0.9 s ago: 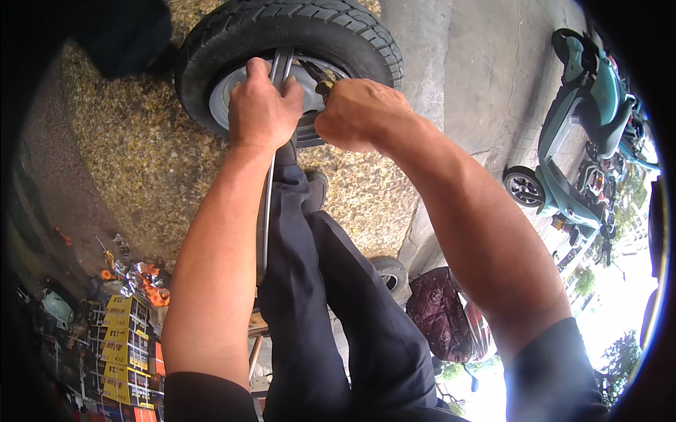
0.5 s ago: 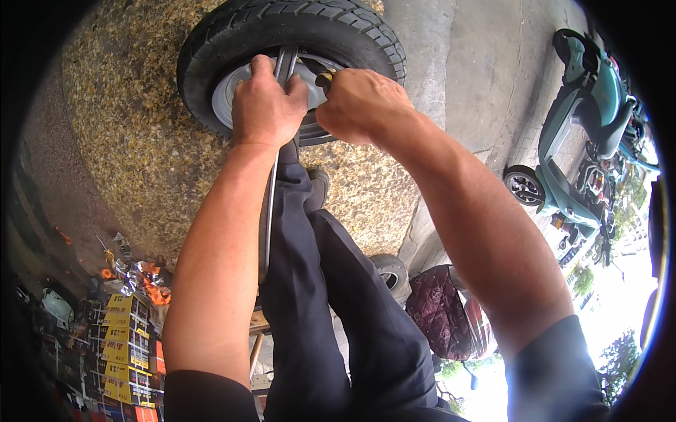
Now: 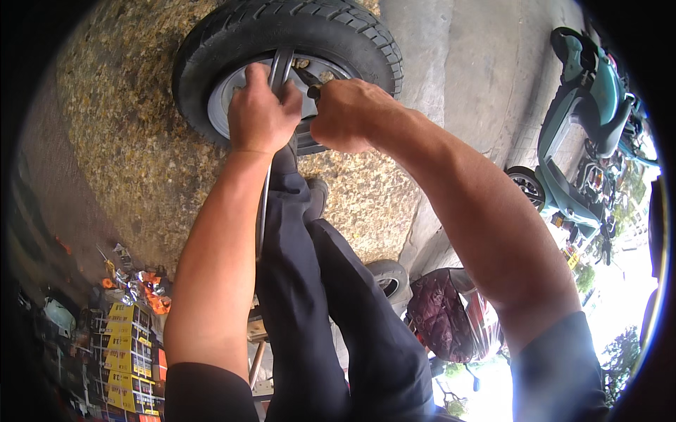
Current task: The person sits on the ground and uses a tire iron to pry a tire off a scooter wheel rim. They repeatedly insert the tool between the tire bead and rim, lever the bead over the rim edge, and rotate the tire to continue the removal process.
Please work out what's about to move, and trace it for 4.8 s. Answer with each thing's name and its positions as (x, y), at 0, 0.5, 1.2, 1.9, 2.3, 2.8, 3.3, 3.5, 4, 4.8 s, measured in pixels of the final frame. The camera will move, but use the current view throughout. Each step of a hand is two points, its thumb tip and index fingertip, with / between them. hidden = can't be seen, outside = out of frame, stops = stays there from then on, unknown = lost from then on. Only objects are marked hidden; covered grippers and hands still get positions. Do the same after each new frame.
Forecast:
scooter wheel with black tire: (286, 74) (287, 71) (281, 83) (287, 63) (289, 59) (289, 59) (288, 58) (290, 59) (454, 72) (359, 161)
long metal tire iron: (265, 169) (264, 179) (149, 213) (170, 289) (188, 221) (128, 182) (169, 139) stops
yellow-handled pliers: (315, 91) (319, 87) (296, 107) (314, 48) (334, 108) (350, 224) (340, 230) (340, 230) (340, 230) hidden
left hand: (291, 85)/(268, 76) (288, 82)/(269, 78) (261, 81)/(254, 88) (147, 190)/(145, 166) (156, 168)/(150, 156) (116, 167)/(108, 157) (197, 25)/(205, 37) (192, 27)/(202, 35) (444, 113)/(435, 58) (325, 145)/(305, 102)
right hand: (334, 122)/(338, 124) (331, 115)/(339, 120) (322, 149)/(322, 150) (315, 70)/(331, 88) (333, 126)/(329, 129) (346, 224)/(357, 223) (375, 73)/(367, 85) (377, 76)/(364, 83) (489, 129)/(446, 108) (364, 225)/(336, 212)

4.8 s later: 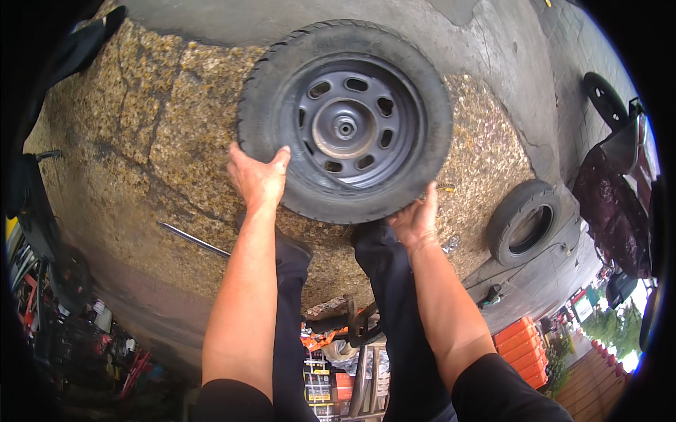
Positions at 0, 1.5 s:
left hand: (286, 151)/(230, 144) (285, 178)/(219, 165)
right hand: (433, 179)/(400, 181) (311, 219)/(306, 211)

